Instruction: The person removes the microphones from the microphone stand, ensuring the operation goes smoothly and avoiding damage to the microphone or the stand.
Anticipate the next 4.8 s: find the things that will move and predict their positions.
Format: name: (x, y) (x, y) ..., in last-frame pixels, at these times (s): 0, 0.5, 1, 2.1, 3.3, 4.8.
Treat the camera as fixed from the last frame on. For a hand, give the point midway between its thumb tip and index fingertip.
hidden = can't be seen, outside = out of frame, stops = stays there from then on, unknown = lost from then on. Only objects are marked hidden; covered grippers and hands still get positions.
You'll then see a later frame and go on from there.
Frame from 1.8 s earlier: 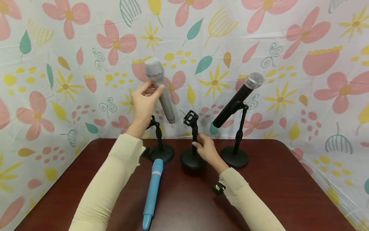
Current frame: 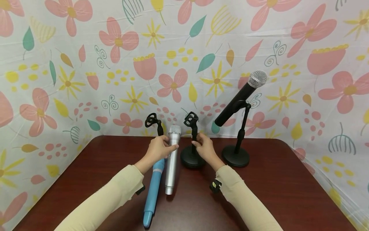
silver microphone: (172, 160) (171, 171) (171, 180) (170, 190) stops
short black microphone stand: (194, 141) (194, 141) (193, 141) (190, 139) (186, 135) (183, 132)
left hand: (180, 144) (179, 154) (179, 166) (179, 174) (178, 173) (192, 150)
right hand: (198, 140) (196, 141) (196, 141) (195, 139) (192, 137) (223, 139)

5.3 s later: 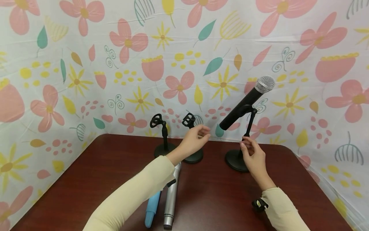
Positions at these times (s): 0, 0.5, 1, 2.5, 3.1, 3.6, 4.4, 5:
black microphone with silver grille: (246, 103) (246, 103) (246, 103) (230, 105) (221, 106) (213, 108) (212, 111) (210, 110)
telescoping black microphone stand: (246, 138) (246, 138) (247, 138) (233, 141) (225, 143) (219, 144) stops
left hand: (216, 133) (233, 115) (244, 105) (239, 101) (231, 104) (225, 105) (223, 108) (221, 107)
right hand: (248, 140) (256, 138) (253, 137) (238, 139) (229, 142) (223, 144) (221, 146) (220, 146)

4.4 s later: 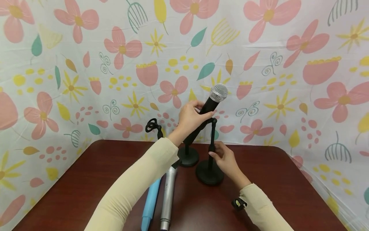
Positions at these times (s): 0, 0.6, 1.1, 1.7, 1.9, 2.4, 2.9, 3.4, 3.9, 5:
black microphone with silver grille: (205, 114) (203, 113) (206, 114) (205, 113) (203, 112) (203, 112) (201, 110) (190, 104) (185, 127) (189, 183)
left hand: (216, 111) (214, 110) (217, 110) (215, 110) (213, 109) (213, 108) (210, 105) (197, 97) (193, 118) (198, 170)

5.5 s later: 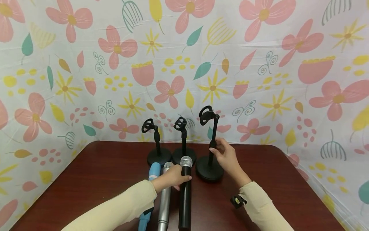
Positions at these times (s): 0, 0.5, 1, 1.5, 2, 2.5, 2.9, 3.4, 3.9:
telescoping black microphone stand: (213, 144) (211, 145) (211, 144) (211, 141) (212, 136) stops
left hand: (194, 179) (191, 183) (191, 182) (190, 176) (188, 168) (187, 146) (197, 124) (213, 103) (218, 102)
right hand: (217, 145) (216, 145) (215, 145) (215, 141) (217, 135) stops

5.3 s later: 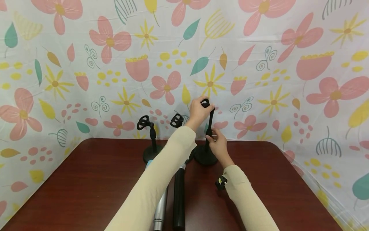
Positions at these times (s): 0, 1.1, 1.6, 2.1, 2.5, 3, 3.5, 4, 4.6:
left hand: (217, 101) (215, 103) (216, 103) (216, 104) (217, 105) (215, 112) (215, 115) (215, 119) (205, 127)

